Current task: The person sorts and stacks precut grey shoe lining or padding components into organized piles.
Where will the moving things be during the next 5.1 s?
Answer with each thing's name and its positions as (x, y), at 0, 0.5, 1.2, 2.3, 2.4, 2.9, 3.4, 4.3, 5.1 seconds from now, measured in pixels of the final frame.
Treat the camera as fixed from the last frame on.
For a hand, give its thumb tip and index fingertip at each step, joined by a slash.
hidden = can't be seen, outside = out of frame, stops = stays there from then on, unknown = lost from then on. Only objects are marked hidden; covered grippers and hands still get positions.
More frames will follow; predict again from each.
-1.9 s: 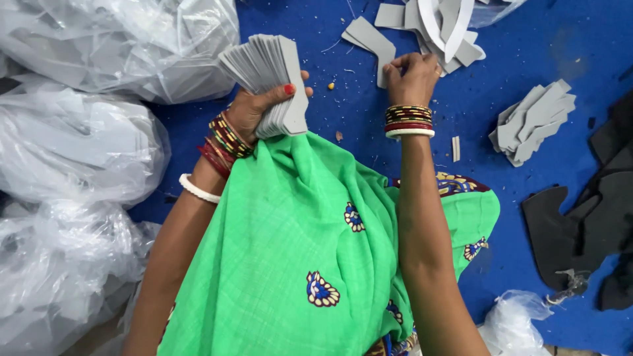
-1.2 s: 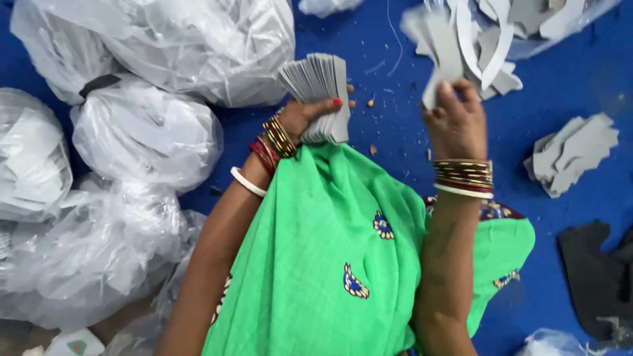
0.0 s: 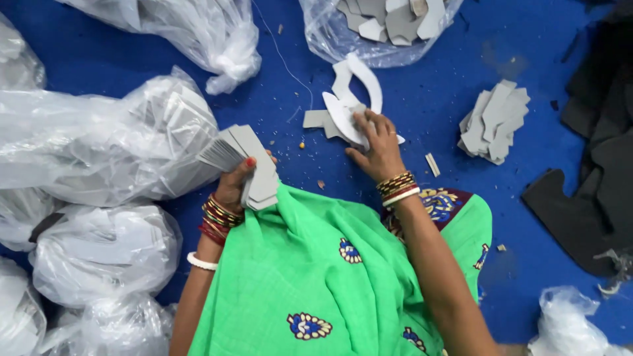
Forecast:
white curved strip: (371, 84) (372, 107) (396, 107) (310, 152) (310, 152) (310, 152) (310, 152) (326, 137) (421, 170)
white curved strip: (341, 119) (369, 128) (369, 128) (369, 128) (369, 128) (369, 128) (351, 137) (343, 138) (604, 203)
angled grey piece: hidden hidden hidden (351, 133) (350, 145) (408, 115) (417, 111) stops
left hand: (252, 160)/(265, 153) (252, 157)/(266, 152) (253, 156)/(264, 149) (253, 154)/(265, 149) (252, 155)/(265, 149) (252, 155)/(266, 149) (251, 157)/(263, 150) (239, 151)/(256, 146) (244, 149)/(258, 144)
right hand: (353, 148)/(358, 113) (359, 155)/(374, 132) (404, 129)/(409, 123) (358, 153)/(371, 144) (363, 151)/(372, 147) (393, 134)/(401, 130) (346, 168)/(351, 157) (326, 180)/(336, 174) (586, 255)/(585, 246)

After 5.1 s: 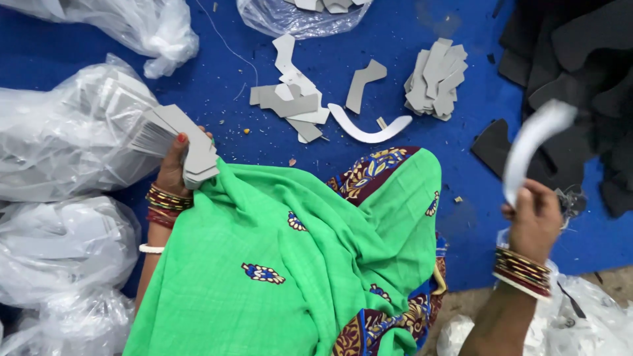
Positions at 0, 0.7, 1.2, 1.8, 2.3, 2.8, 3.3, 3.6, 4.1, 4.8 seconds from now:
thick stack of grey lining pieces: (183, 141) (178, 141) (193, 145) (184, 147) (189, 144) (189, 139) (194, 147) (201, 147) (183, 143) (187, 142)
white curved strip: (366, 136) (383, 130) (456, 161) (445, 162) stops
white curved strip: (526, 140) (507, 175) stops
angled grey piece: (361, 81) (361, 81) (361, 81) (351, 96) (208, 137) (209, 134) (222, 137) (230, 136) hidden hidden
left hand: (183, 135)/(200, 131) (179, 137)/(196, 131) (200, 141)/(209, 135) (192, 145)/(205, 137) (201, 143)/(202, 128) (205, 143)/(203, 127) (214, 149)/(208, 125) (223, 152)/(218, 129) (193, 142)/(197, 124) (197, 143)/(202, 126)
right hand: (515, 188)/(514, 182) (349, 120)/(349, 115) (486, 150)/(509, 131) (357, 96)/(363, 91) (222, 140)/(224, 134) (205, 171)/(223, 159) (213, 166)/(227, 159) (216, 169)/(238, 142) (225, 153)/(225, 156) (222, 161)/(225, 156)

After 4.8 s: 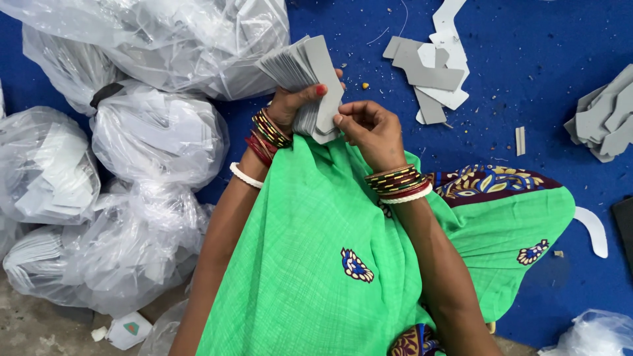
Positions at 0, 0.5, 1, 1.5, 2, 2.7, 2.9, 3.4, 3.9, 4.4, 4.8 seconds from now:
angled grey piece: (428, 75) (428, 75) (428, 75) (422, 75) (399, 63) (323, 93) hidden hidden hidden hidden hidden
angled light grey piece: hidden hidden hidden hidden hidden (438, 88) (423, 65) outside hidden hidden hidden
angled grey piece: hidden hidden hidden hidden hidden hidden hidden (430, 91) (425, 82) (404, 42) (317, 66)
left hand: (323, 90)/(332, 71) (324, 90)/(332, 72) (334, 108)/(334, 79) (329, 93)/(336, 80) (318, 85)/(334, 80) (324, 94)/(334, 86) (325, 91)/(337, 82) (321, 90)/(328, 78) (319, 90)/(329, 82) (324, 88)/(334, 74) (327, 91)/(328, 67)
right hand: (338, 118)/(341, 113) (337, 122)/(345, 108) (341, 137)/(338, 71) (418, 94)/(437, 68) (431, 64)/(421, 59) (371, 85)/(372, 70) (422, 76)/(428, 46) outside (429, 93)/(427, 61) (430, 66)/(439, 65) (338, 95)/(344, 93)

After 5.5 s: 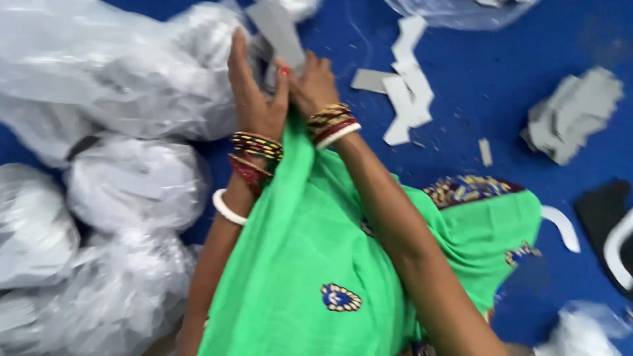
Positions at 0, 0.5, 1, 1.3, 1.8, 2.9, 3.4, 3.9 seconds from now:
thick stack of grey lining pieces: (280, 44) (306, 58) stops
angled whitish piece: (401, 109) (428, 113) (457, 96) (522, 102) hidden hidden hidden hidden
angled grey piece: (370, 81) (370, 81) (370, 81) (370, 81) (370, 81) (344, 131) stops
zigzag whitish piece: (405, 51) (405, 51) (405, 51) (405, 51) (405, 51) (405, 51) (405, 51) (531, 42)
left hand: (285, 69)/(237, 38) (379, 141)/(384, 137) (364, 133)/(370, 129) (360, 134)/(368, 129) (359, 132)/(366, 128) (351, 123)/(363, 116) (348, 119)/(360, 117) (348, 118)/(359, 115)
right hand: (288, 68)/(312, 51) (406, 129)/(423, 111) (424, 107)/(441, 99) (480, 110)/(494, 111) (429, 105)/(439, 91) (418, 123)/(432, 116) (449, 67)/(459, 47) (522, 49)/(539, 44)

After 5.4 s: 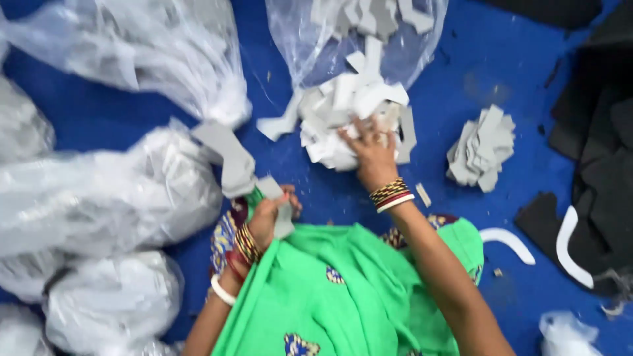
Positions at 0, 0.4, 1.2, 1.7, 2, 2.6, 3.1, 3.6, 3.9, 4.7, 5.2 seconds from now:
heap of grey and white pieces: (351, 117) (350, 126) (350, 126) (350, 126) (350, 126) (350, 126) (350, 126) (350, 126) (348, 117) (339, 147) (339, 147)
angled grey piece: hidden (337, 185) (337, 185) (337, 185) (328, 179) (281, 207) (280, 200) (274, 198) (271, 201) (276, 201) (282, 201)
angled whitish piece: hidden hidden (353, 190) (353, 190) (353, 190) (353, 190) (380, 172) hidden hidden hidden hidden
angled light grey piece: (283, 119) (283, 119) (283, 119) (283, 119) (283, 119) (283, 119) (283, 119) (283, 119) (283, 119) (279, 111) (456, 140)
left hand: (286, 196)/(293, 190) (285, 188)/(293, 182) (283, 186)/(298, 181) (286, 187)/(299, 180) (287, 189)/(299, 181) (271, 177)/(300, 178) (290, 192)/(299, 183) (283, 182)/(296, 186) (280, 183)/(291, 185) (288, 189)/(299, 188) (291, 188)/(301, 186)
right hand: (369, 154)/(347, 120) (367, 176)/(374, 150) (364, 187)/(368, 180) (495, 139)/(510, 137) (331, 183)/(340, 167) (311, 218)/(306, 211) (400, 182)/(409, 171) (375, 136)/(384, 119) (325, 116)/(326, 92) (277, 122)/(274, 108) (480, 157)/(475, 141)

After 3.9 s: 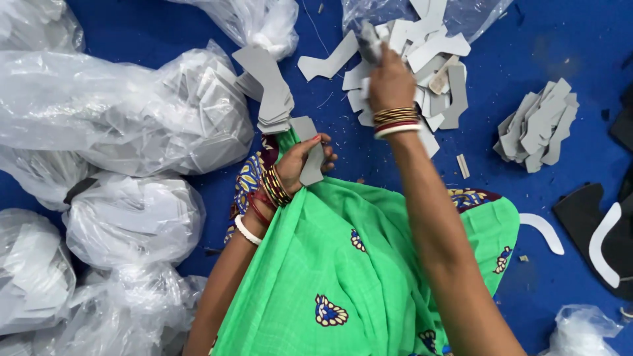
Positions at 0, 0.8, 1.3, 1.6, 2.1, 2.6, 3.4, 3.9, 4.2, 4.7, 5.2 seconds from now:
heap of grey and white pieces: (408, 74) (402, 103) stops
angled grey piece: (312, 150) (315, 151) (321, 153) (324, 154) (323, 147) hidden hidden hidden hidden hidden hidden
angled light grey piece: (329, 62) (327, 55) (523, 121) (511, 118) stops
angled grey piece: hidden hidden (398, 125) (398, 125) (346, 122) (317, 146) hidden hidden hidden hidden hidden
angled grey piece: hidden hidden hidden hidden hidden (378, 134) (321, 145) hidden hidden hidden hidden
angled light grey piece: hidden hidden hidden hidden hidden hidden (374, 114) (336, 123) (310, 136) hidden hidden
angled light grey piece: hidden hidden hidden hidden hidden hidden hidden hidden (385, 135) (544, 123) (538, 126)
left hand: (316, 135)/(327, 139) (323, 143)/(334, 143) (326, 143)/(335, 142) (327, 143)/(337, 142) (319, 129)/(340, 131) (329, 146)/(337, 136) (315, 132)/(337, 138) (320, 133)/(338, 128) (320, 139)/(330, 132) (311, 127)/(337, 128) (333, 160)/(341, 153)
right hand: (379, 69)/(387, 41) (323, 67)/(323, 50) (543, 144)/(544, 125) (429, 130)/(431, 112) (370, 149)/(370, 144) (376, 150)/(386, 134) (379, 128)/(385, 114) (345, 155)/(354, 139) (387, 162)/(403, 139) (511, 144)/(527, 132) (317, 138)/(317, 116)

